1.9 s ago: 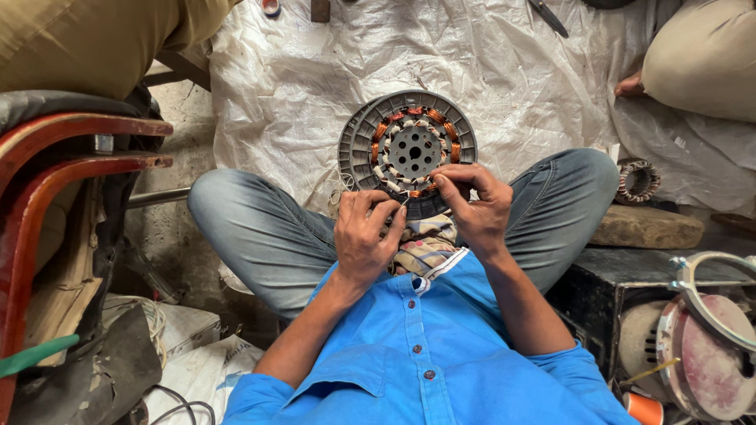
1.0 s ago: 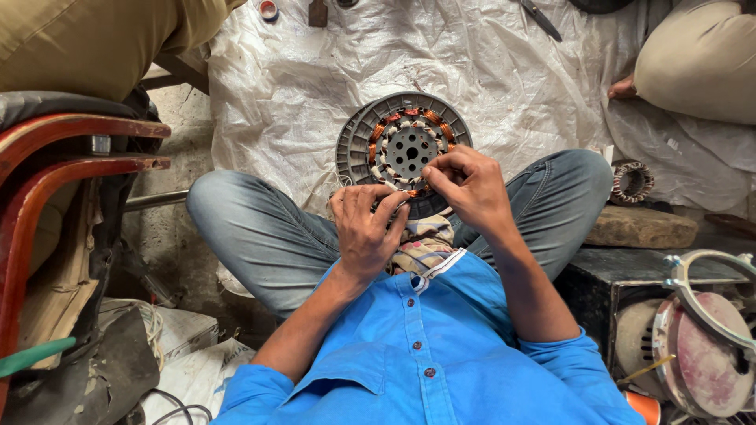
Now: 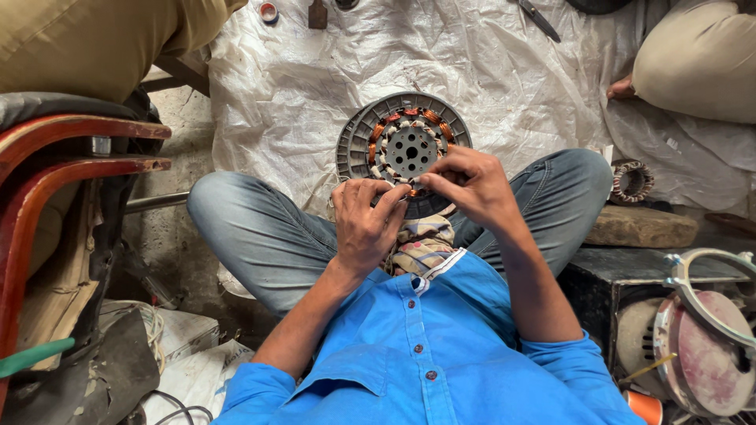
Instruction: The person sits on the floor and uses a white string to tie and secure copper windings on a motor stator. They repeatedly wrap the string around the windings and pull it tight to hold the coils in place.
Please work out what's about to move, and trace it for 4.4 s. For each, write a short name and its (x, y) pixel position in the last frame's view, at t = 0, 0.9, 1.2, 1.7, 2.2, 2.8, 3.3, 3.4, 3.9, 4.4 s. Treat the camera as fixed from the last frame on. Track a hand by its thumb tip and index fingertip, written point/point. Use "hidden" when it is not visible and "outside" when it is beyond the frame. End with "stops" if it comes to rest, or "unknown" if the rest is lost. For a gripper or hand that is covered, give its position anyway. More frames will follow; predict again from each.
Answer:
white string: (412, 189) (415, 214) (409, 204) (410, 202) (405, 203) (404, 197) (412, 187) (412, 187) (409, 201) (394, 228)
left hand: (405, 203)/(405, 185) (413, 217)/(414, 206) (413, 218)/(424, 219) (401, 218)/(416, 220) (414, 226)/(424, 227) (407, 215)/(403, 201) (410, 205)/(414, 191) (410, 204)/(414, 191) (406, 216)/(402, 207) (406, 257)/(407, 253)
right hand: (424, 179)/(429, 174) (437, 223)/(450, 217) (439, 213)/(448, 209) (435, 219)/(444, 212) (430, 178)/(438, 175) (419, 170)/(426, 165) (419, 174)/(423, 165) (419, 175)/(422, 165) (417, 201)/(421, 180) (400, 307)/(397, 285)

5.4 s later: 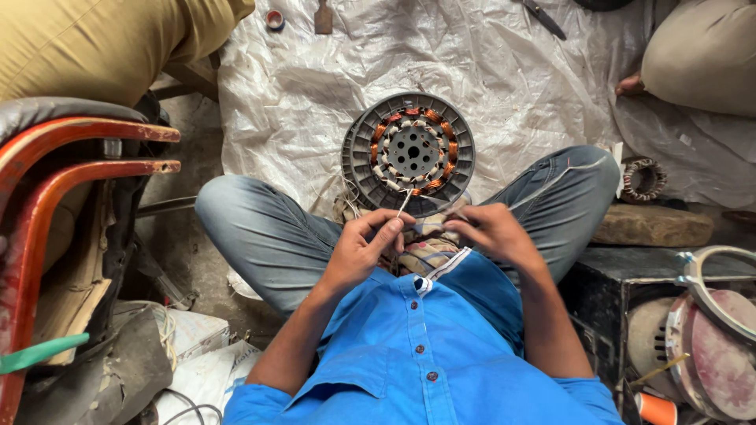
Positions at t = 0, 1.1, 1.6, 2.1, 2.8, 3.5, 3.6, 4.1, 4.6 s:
white string: (443, 213) (456, 189) (482, 185) (499, 179) (463, 190) (493, 193) (492, 196) (510, 182) (506, 164)
left hand: (397, 221)/(412, 221) (397, 217)/(406, 218) (395, 217)/(404, 217) (391, 215)/(400, 215) (382, 218)/(394, 221) (368, 199)/(385, 206) (372, 200)/(387, 205) (391, 213)/(399, 210) (388, 207)/(405, 208)
right hand: (461, 222)/(469, 218) (479, 210)/(488, 180) (546, 167)/(576, 137) (606, 148)/(625, 131) (525, 165)/(536, 159) (435, 218)/(437, 211) (428, 237)/(429, 228) (709, 157)/(687, 164) (414, 230)/(409, 213)

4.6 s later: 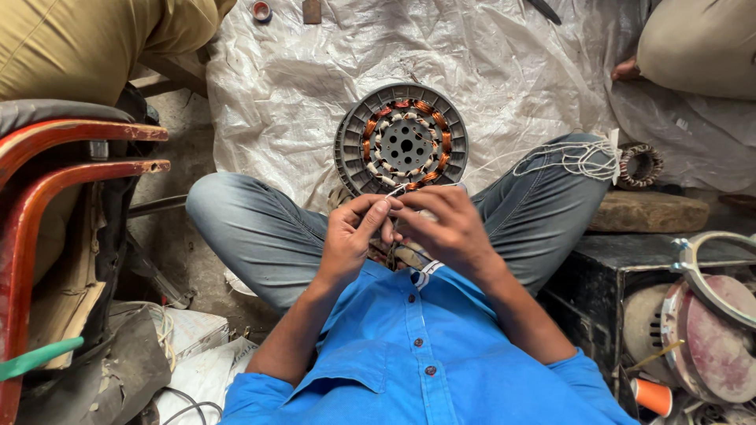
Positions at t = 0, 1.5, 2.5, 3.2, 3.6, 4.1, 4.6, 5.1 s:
white string: (502, 159) (470, 183) (480, 168) (478, 167) (480, 165) (504, 162) (508, 159) (511, 155)
left hand: (383, 205)/(400, 206) (386, 213)/(389, 206) (395, 163)/(395, 139) (397, 200)/(402, 190) (399, 194)/(395, 182) (399, 193)/(391, 189) (395, 195)/(404, 186) (404, 193)/(405, 178)
right hand: (410, 227)/(405, 210) (476, 182)/(486, 182) (412, 211)/(415, 208) (412, 217)/(416, 213) (407, 210)/(408, 203) (406, 180)/(409, 172) (407, 178)/(412, 167) (435, 197)/(451, 173)

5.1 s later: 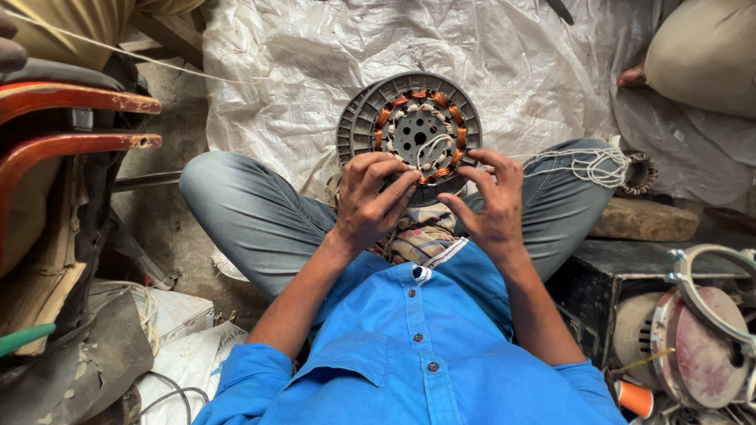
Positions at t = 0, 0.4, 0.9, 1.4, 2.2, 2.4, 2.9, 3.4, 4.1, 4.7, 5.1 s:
white string: (526, 157) (495, 187) (547, 175) (552, 165) (544, 159) (543, 159) (546, 158) (544, 158) (531, 167) (508, 199) (518, 212)
left hand: (412, 189)/(416, 174) (414, 188)/(416, 176) (408, 192)/(413, 177) (409, 191)/(416, 175) (402, 190)/(415, 180) (403, 193)/(414, 180) (407, 191)/(417, 178) (404, 194)/(415, 181) (406, 235)/(421, 222) (421, 263)/(426, 250) (426, 286)/(429, 253)
right hand: (443, 195)/(461, 172) (520, 187)/(527, 191) (432, 211)/(442, 191) (415, 220)/(416, 210) (414, 219)/(404, 216) (418, 220)/(409, 215) (405, 216)/(399, 211) (401, 220)/(400, 214) (404, 267)/(406, 259) (451, 268)/(452, 258) (439, 280)/(442, 269)

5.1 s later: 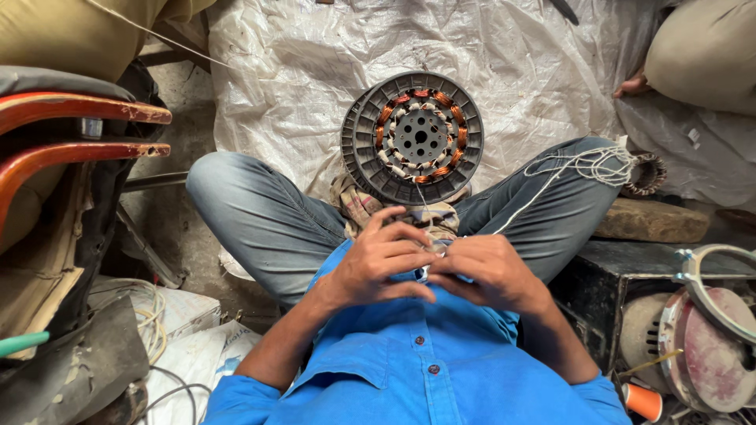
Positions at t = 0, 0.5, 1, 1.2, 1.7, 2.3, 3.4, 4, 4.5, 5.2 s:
white string: (517, 213) (525, 210) (435, 221) (405, 216) (408, 205) (401, 204) (418, 225) (426, 217) (404, 195) (412, 220)
left hand: (425, 286)/(428, 253) (402, 259)/(401, 230) (370, 255)/(368, 249) (361, 248)/(355, 230) (337, 220)/(334, 224) (313, 209)/(318, 212) (402, 243)/(406, 223) (424, 251)/(418, 218) (352, 203)/(335, 167) (404, 246)/(397, 201)
right hand: (438, 280)/(441, 269) (450, 244)/(456, 237) (469, 214)/(477, 205) (480, 201)/(485, 193) (463, 215)/(468, 205) (468, 206)/(473, 195) (422, 240)/(426, 229) (429, 243)/(433, 230) (451, 227)/(456, 216) (432, 244)/(436, 235)

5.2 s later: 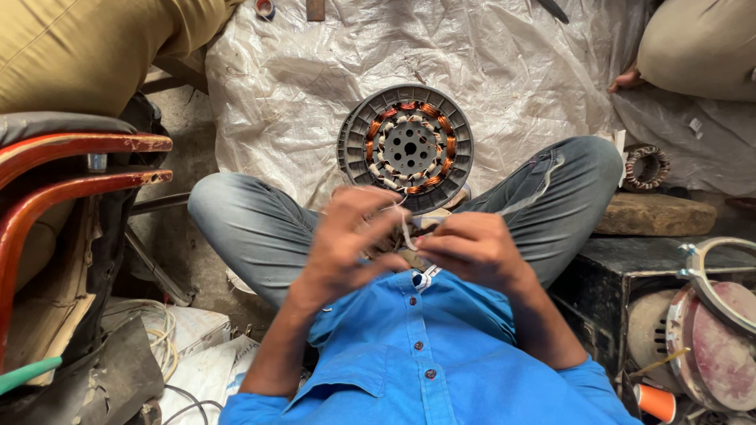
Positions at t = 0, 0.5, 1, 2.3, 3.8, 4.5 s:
white string: (405, 227) (384, 194) (404, 233) (417, 221) (395, 199) (394, 200)
left hand: (398, 253)/(389, 210) (301, 189)/(293, 180) (392, 242)/(388, 238) (415, 238)/(411, 217) (413, 221)/(411, 215) (414, 221)/(411, 216)
right hand: (427, 249)/(430, 240) (448, 220)/(454, 210) (434, 236)/(437, 224) (436, 219)/(434, 210) (438, 175)/(443, 173) (430, 168)/(435, 164)

